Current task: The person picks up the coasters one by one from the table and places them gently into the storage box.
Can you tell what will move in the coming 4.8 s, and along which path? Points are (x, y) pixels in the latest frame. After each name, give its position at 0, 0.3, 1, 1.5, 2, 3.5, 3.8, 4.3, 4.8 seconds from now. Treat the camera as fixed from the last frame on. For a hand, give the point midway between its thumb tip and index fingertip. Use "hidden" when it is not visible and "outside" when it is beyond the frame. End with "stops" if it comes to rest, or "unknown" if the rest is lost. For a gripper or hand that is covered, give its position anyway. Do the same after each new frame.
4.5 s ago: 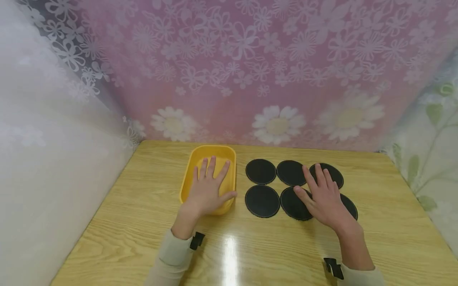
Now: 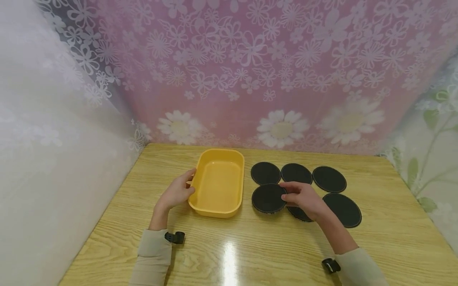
round black coaster: (269, 199) (265, 193) (261, 184) (250, 183) (232, 181) (218, 185) stops
right hand: (285, 189) (284, 185) (280, 177) (270, 175) (249, 173) (229, 172) (229, 172) (232, 171) (251, 171)

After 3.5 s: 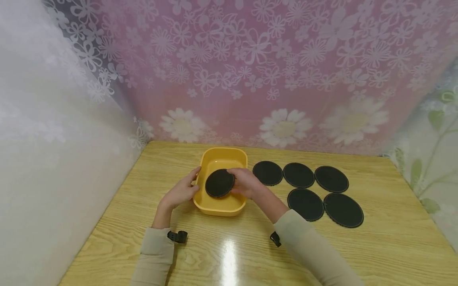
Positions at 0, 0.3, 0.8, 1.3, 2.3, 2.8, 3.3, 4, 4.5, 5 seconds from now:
right hand: (231, 171) (231, 171) (235, 170) (254, 170) (314, 173) (315, 192) (316, 200) stops

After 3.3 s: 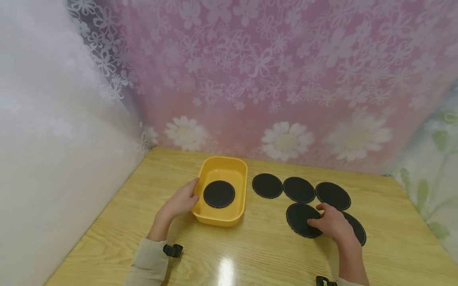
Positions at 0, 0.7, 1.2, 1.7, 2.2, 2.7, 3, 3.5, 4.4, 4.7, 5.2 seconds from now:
round black coaster: (305, 220) (305, 220) (305, 220) (305, 220) (305, 220) (305, 219) (307, 220) (308, 219) (307, 217) (299, 211) (282, 199)
right hand: (316, 214) (312, 218) (313, 215) (313, 215) (312, 214) (313, 213) (317, 213) (319, 209) (321, 205) (313, 201) (299, 195)

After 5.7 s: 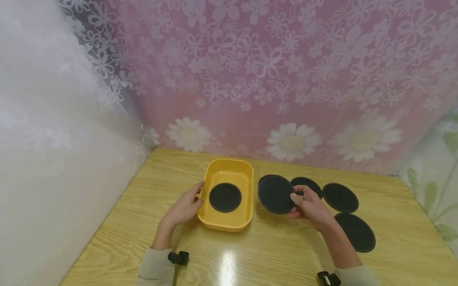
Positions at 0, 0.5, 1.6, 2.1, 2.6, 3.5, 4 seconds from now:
round black coaster: (276, 194) (251, 190) (224, 194) stops
right hand: (296, 191) (268, 186) (237, 182) (239, 186) (239, 187) (236, 175) (267, 173)

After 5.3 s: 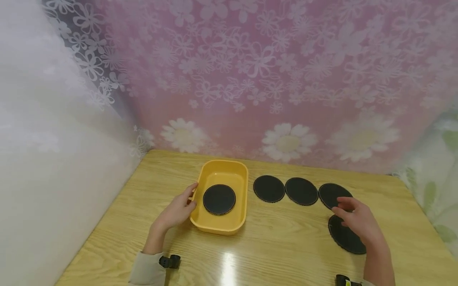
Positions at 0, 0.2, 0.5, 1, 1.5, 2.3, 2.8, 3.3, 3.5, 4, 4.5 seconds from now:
round black coaster: (349, 234) (349, 234) (349, 234) (349, 233) (349, 233) (337, 223) (310, 208) (289, 200) (279, 199) (255, 195) (236, 194)
right hand: (339, 203) (345, 207) (356, 217) (358, 232) (361, 226) (355, 219) (330, 206) (306, 200) (297, 198) (274, 195) (253, 190)

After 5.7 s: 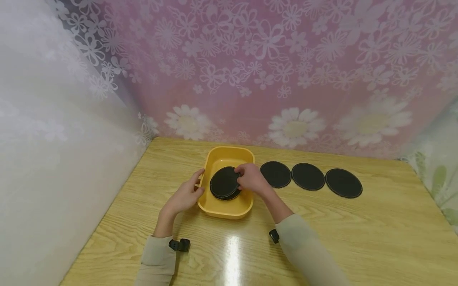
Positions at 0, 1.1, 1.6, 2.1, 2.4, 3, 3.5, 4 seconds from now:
right hand: (241, 176) (242, 181) (239, 178) (256, 174) (282, 174) (309, 170) (311, 171) (300, 165)

